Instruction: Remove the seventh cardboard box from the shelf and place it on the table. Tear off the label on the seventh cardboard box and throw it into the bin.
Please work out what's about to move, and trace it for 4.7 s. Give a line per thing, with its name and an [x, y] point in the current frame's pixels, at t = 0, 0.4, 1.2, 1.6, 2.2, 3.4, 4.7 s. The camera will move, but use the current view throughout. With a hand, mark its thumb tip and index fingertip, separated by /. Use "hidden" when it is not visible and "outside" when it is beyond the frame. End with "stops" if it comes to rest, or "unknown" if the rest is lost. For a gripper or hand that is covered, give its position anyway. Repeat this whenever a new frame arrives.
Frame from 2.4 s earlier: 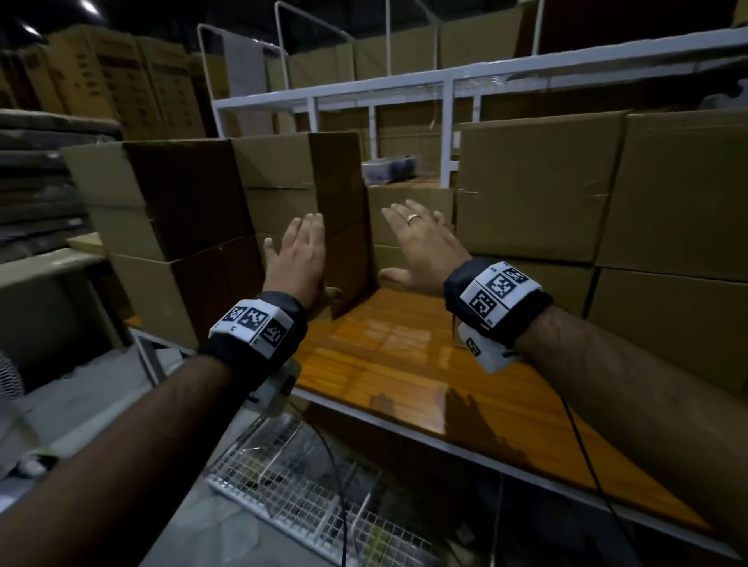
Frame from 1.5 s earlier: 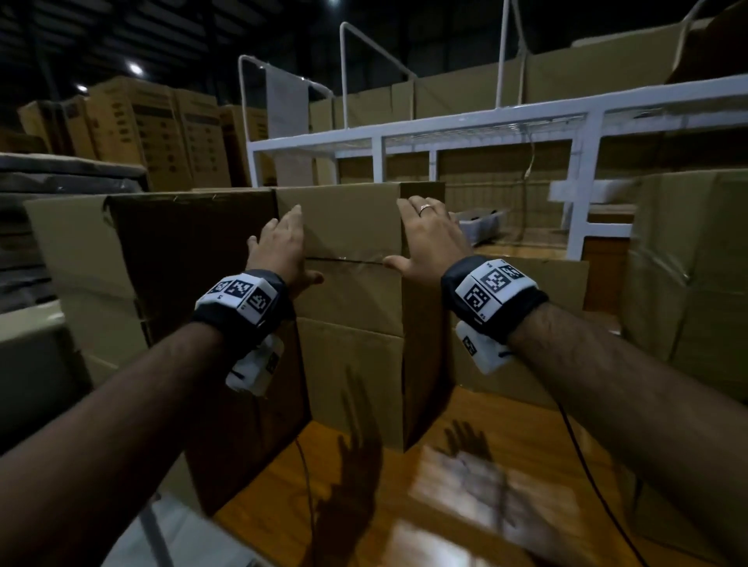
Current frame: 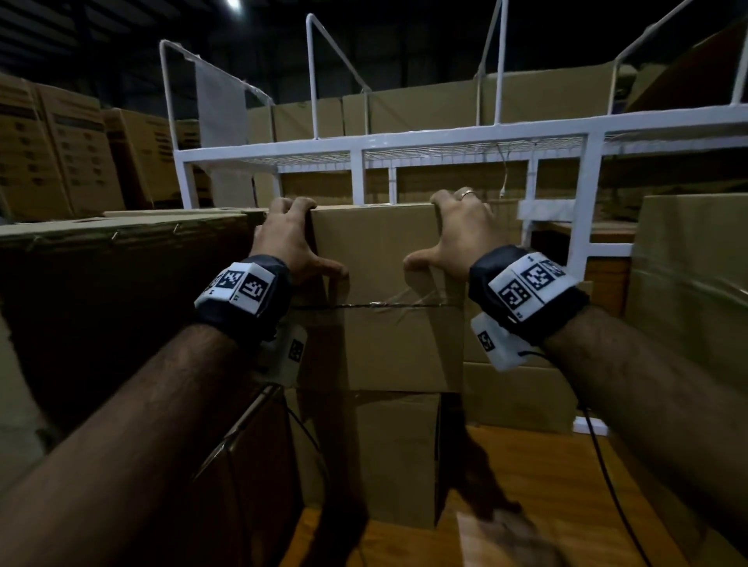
plain cardboard box: [376, 297] [381, 297] [458, 302] [634, 383] hidden outside outside
white barcode label: hidden hidden [450, 171] [604, 184] outside outside outside
left hand: [347, 269]/[314, 207] [350, 268]/[312, 207] [416, 267]/[369, 174] [601, 346]/[522, 188] unknown
right hand: [401, 262]/[434, 212] [396, 256]/[436, 208] [507, 248]/[562, 169] outside unknown

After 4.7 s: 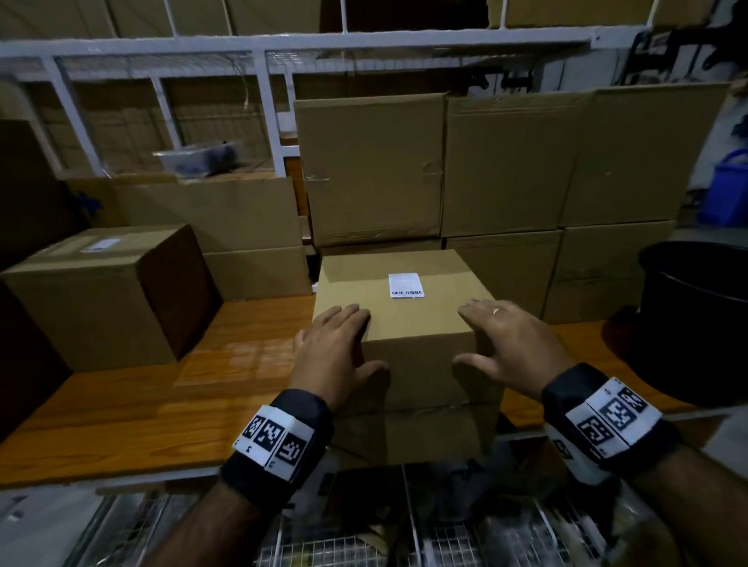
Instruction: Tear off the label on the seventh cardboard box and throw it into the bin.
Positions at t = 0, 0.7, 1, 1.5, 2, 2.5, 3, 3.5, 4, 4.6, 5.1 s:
white barcode label: [406, 285] [407, 284] [407, 284] [407, 284] [407, 284] [407, 284] [407, 283] [407, 280] [413, 276] [503, 266] [660, 270]
left hand: [385, 354]/[367, 297] [396, 344]/[369, 317] [392, 300]/[370, 268] [396, 302]/[374, 268] [393, 308]/[376, 267] [393, 308]/[376, 268] [393, 310]/[375, 269] [392, 310]/[375, 268] [394, 308]/[375, 268] [494, 306]/[484, 237] [622, 282]/[617, 270]
right hand: [452, 357]/[455, 302] [439, 317]/[447, 290] [425, 273]/[435, 273] [413, 273]/[408, 264] [410, 269]/[413, 272] [405, 266]/[409, 269] [408, 271]/[408, 265] [398, 270]/[408, 270] [404, 265]/[413, 264] [501, 254]/[497, 257] [646, 257]/[637, 258]

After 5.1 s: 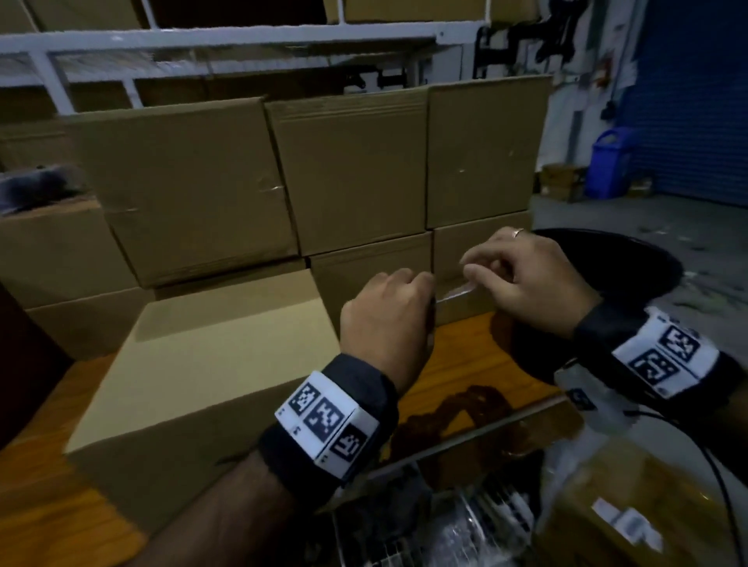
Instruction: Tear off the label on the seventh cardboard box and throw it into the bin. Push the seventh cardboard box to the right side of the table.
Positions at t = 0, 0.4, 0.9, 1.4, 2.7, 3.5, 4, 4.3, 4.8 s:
white barcode label: [453, 292] [553, 261] [589, 252] hidden hidden hidden hidden hidden hidden
left hand: [437, 303]/[433, 288] [538, 267]/[534, 265] [569, 258]/[568, 255] [556, 269]/[554, 258] [164, 388]/[145, 341] [160, 426]/[147, 338] [165, 428]/[145, 338] stops
right hand: [464, 268]/[458, 270] [566, 273]/[565, 260] [601, 256]/[596, 256] [592, 261]/[579, 261] [207, 364]/[207, 325] [214, 359]/[189, 336] [226, 379]/[207, 348] [210, 363]/[200, 332] [233, 386]/[218, 339]

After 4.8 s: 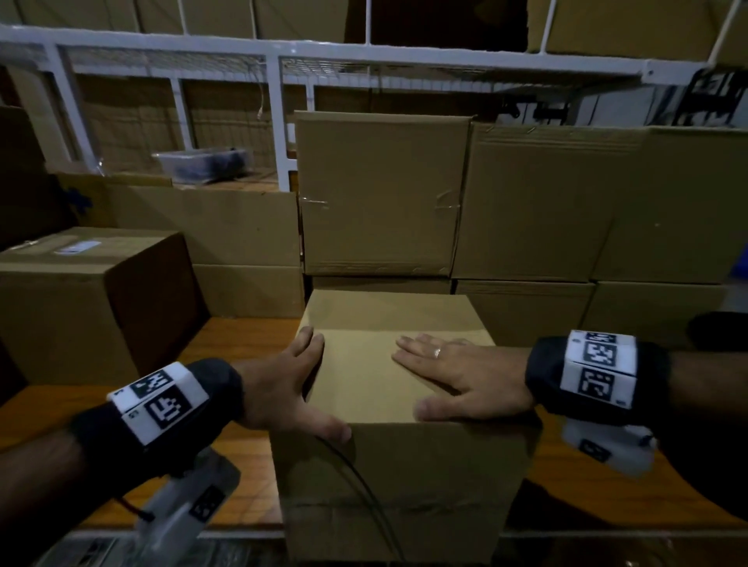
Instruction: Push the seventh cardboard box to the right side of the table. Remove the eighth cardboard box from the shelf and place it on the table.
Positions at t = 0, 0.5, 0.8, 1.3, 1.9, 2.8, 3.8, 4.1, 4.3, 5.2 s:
plain cardboard box: [400, 423] [394, 417] [391, 415] [386, 401] [384, 388] [383, 363] stops
stapled cardboard box: [98, 306] [98, 306] [98, 306] [98, 306] [98, 306] [98, 306] [98, 306] [98, 306] [92, 305] [116, 307]
white barcode label with rounded corners: [77, 247] [77, 247] [77, 247] [77, 247] [77, 247] [77, 247] [77, 247] [77, 247] [76, 246] [93, 250]
left hand: [355, 426]/[323, 324] [326, 459]/[319, 332] [332, 448]/[316, 334] [331, 425]/[315, 324] [329, 403]/[316, 310] [283, 425]/[260, 326] outside [6, 322]/outside [24, 305]/outside [35, 295]/outside
right hand: [413, 403]/[391, 346] [434, 451]/[411, 360] [431, 447]/[421, 352] [422, 418]/[414, 340] [414, 398]/[411, 329] [336, 391]/[341, 327] [19, 358]/[55, 312] [49, 312]/[83, 288] [66, 294]/[97, 272] [93, 289]/[113, 260]

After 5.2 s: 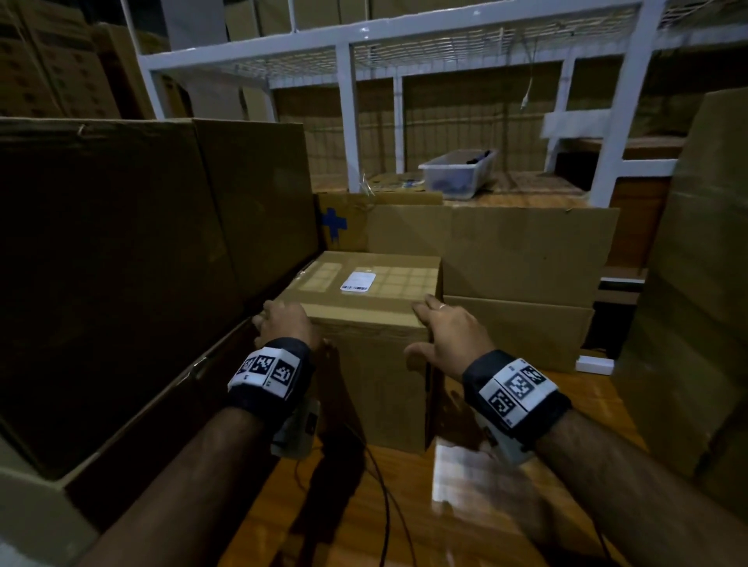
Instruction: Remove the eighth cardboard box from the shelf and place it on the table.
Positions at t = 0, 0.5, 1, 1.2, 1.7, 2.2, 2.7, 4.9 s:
stapled cardboard box: [368, 345] [372, 348] [381, 351] [382, 350] [386, 348] [426, 358] [484, 445] hidden
white barcode label with rounded corners: [358, 282] [363, 284] [373, 288] [372, 288] [378, 283] [425, 282] [487, 343] hidden
left hand: [329, 343]/[292, 313] [331, 347]/[294, 310] [337, 373]/[321, 297] [338, 373]/[322, 297] [345, 367]/[322, 289] [381, 397]/[356, 298] [434, 537]/[393, 374] unknown
right hand: [404, 347]/[413, 306] [418, 355]/[429, 310] [405, 370]/[424, 296] [405, 372]/[422, 296] [409, 370]/[434, 297] [466, 403]/[503, 308] outside/[622, 400] unknown

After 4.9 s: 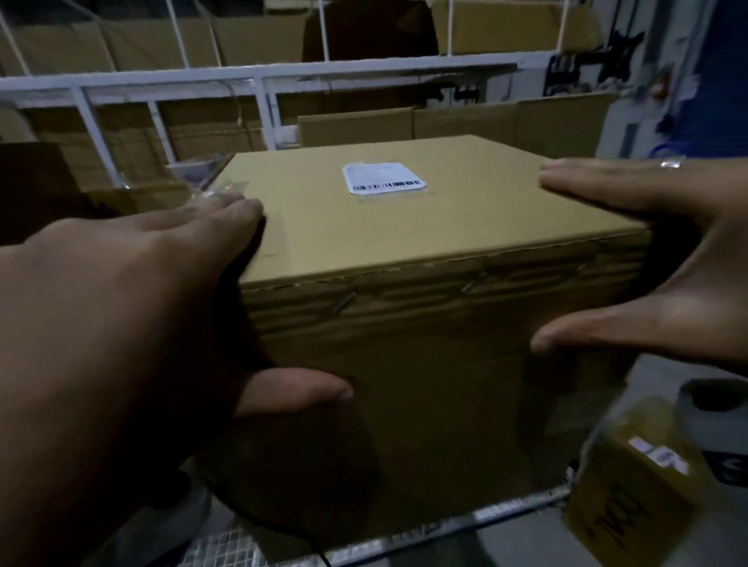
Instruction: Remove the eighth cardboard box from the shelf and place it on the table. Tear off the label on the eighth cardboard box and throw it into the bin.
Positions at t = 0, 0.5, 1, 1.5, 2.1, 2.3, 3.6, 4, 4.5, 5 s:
stapled cardboard box: hidden hidden hidden [576, 277] [549, 276] [542, 274] stops
white barcode label with rounded corners: hidden hidden hidden [556, 230] [533, 235] [527, 235] [523, 230] [523, 230] [521, 232] [528, 225]

